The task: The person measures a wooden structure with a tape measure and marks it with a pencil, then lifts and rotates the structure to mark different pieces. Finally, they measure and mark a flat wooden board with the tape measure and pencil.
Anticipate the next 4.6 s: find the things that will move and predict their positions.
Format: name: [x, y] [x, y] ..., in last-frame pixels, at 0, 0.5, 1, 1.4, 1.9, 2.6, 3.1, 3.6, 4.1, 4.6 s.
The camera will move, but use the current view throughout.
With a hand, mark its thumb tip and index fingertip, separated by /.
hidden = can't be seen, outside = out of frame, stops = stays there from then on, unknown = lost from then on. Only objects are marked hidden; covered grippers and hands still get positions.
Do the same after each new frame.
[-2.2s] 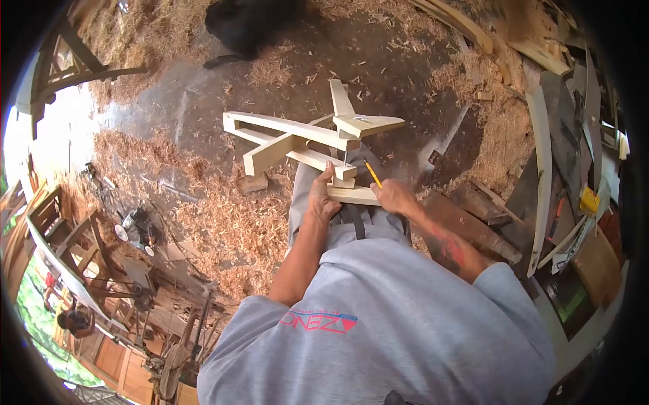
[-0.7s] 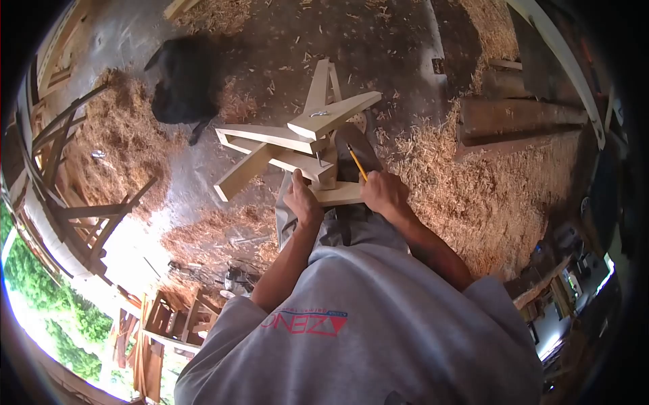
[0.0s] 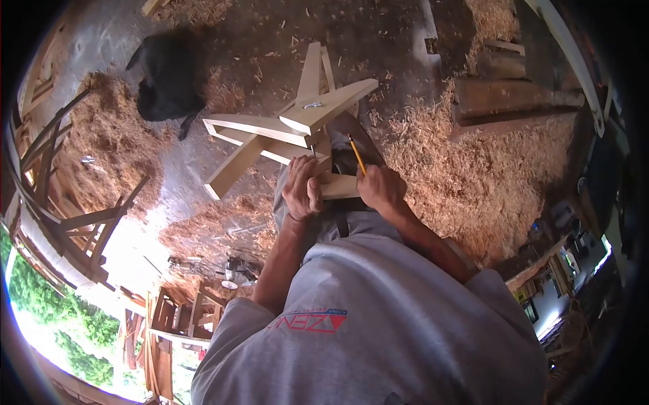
pale wooden frame with crossed legs: [298, 137] [298, 128] [329, 125] [334, 127] [308, 151] [307, 147] [309, 146] stops
yellow pencil: [358, 157] [366, 157] [391, 143] [383, 141] [354, 147] [362, 143] [366, 146] [369, 142] [374, 147] [370, 141]
left hand: [315, 174]/[313, 158] [312, 161]/[319, 153] [302, 160]/[299, 126] [274, 144]/[271, 126] [308, 193]/[295, 168] [301, 176]/[295, 151] [291, 155]/[283, 136] [290, 155]/[280, 136] [290, 158]/[283, 139] [284, 157]/[278, 138]
right hand: [358, 167]/[368, 178] [363, 162]/[374, 175] [391, 152]/[402, 162] [391, 155]/[396, 157] [371, 157]/[378, 153] [379, 152]/[387, 152] [381, 155]/[389, 157] [379, 149]/[392, 152] [379, 155]/[393, 159] [377, 152]/[390, 154]

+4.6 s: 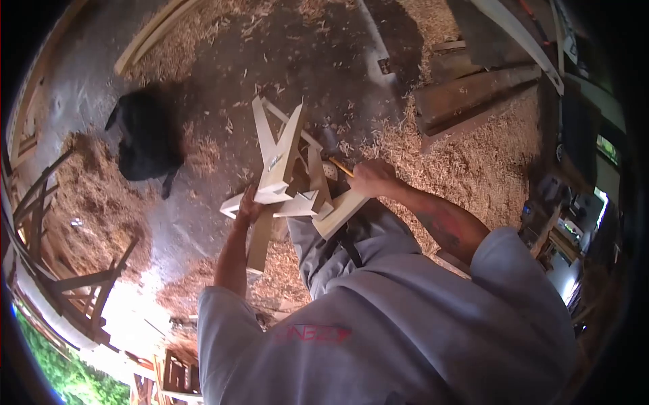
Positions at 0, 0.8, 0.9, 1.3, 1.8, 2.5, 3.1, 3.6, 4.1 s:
yellow pencil: [342, 168] [340, 166] [333, 159] [331, 163] [335, 151] [343, 154] [355, 166] [356, 166] [390, 143]
left hand: [265, 201]/[256, 184] [258, 182]/[247, 163] [268, 197]/[263, 176] [313, 235]/[279, 202] [312, 213]/[287, 186] [313, 220]/[286, 193] [264, 161]/[261, 148] [257, 167]/[266, 151] [252, 160]/[249, 145]
right hand: [350, 177]/[363, 177] [350, 172]/[360, 174] [342, 174]/[355, 174] [343, 169]/[359, 162] [353, 157]/[363, 151] [354, 160]/[371, 156] [371, 167]/[359, 161] [371, 165]/[362, 156] [388, 147]/[385, 135]

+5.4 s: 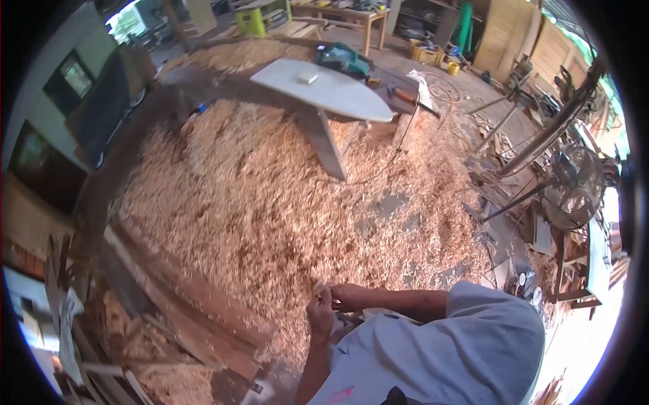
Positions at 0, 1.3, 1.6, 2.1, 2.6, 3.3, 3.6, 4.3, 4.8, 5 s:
yellow and black tape measure: hidden [388, 87] [291, 67] [281, 79] [296, 85] [289, 93] [293, 93] [293, 94] [300, 90] [299, 89]
left hand: [327, 287]/[327, 282] [306, 69]/[308, 73] [289, 62]/[289, 70] [257, 76]/[254, 80] [286, 86]/[285, 80] [292, 95]/[291, 87] stops
right hand: [329, 304]/[327, 300] [379, 93]/[381, 92] [289, 72]/[293, 64] [286, 87]/[285, 82] [302, 89]/[302, 85] [273, 64]/[273, 67] [269, 65]/[269, 67] [269, 63]/[270, 66] [267, 78]/[267, 79] [266, 78]/[267, 80]

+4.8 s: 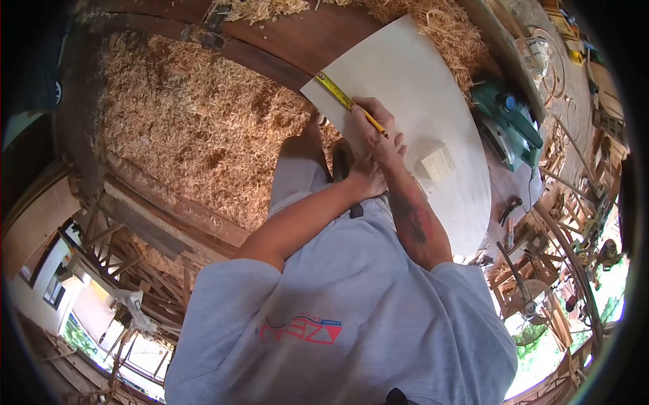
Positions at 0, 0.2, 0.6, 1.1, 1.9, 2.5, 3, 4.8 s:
yellow pencil: [372, 120] [371, 120] [372, 118] [419, 134] [485, 143] [477, 146] [447, 88] [460, 92]
yellow and black tape measure: [416, 184] [416, 183] [415, 183] [400, 163] [468, 147] [463, 149] [466, 153] [466, 153]
left hand: [399, 172]/[403, 142] [399, 172]/[403, 143] [400, 172]/[402, 143] [394, 175]/[402, 150] [452, 130]/[463, 114] [444, 136]/[456, 123] [449, 134]/[459, 112] [439, 123]/[451, 111]
right hand: [357, 107]/[354, 100] [356, 105]/[354, 99] [358, 103]/[357, 98] [407, 111]/[407, 101] [466, 151]/[476, 140] [460, 154]/[470, 142] [435, 64]/[430, 58] [445, 71]/[441, 68]

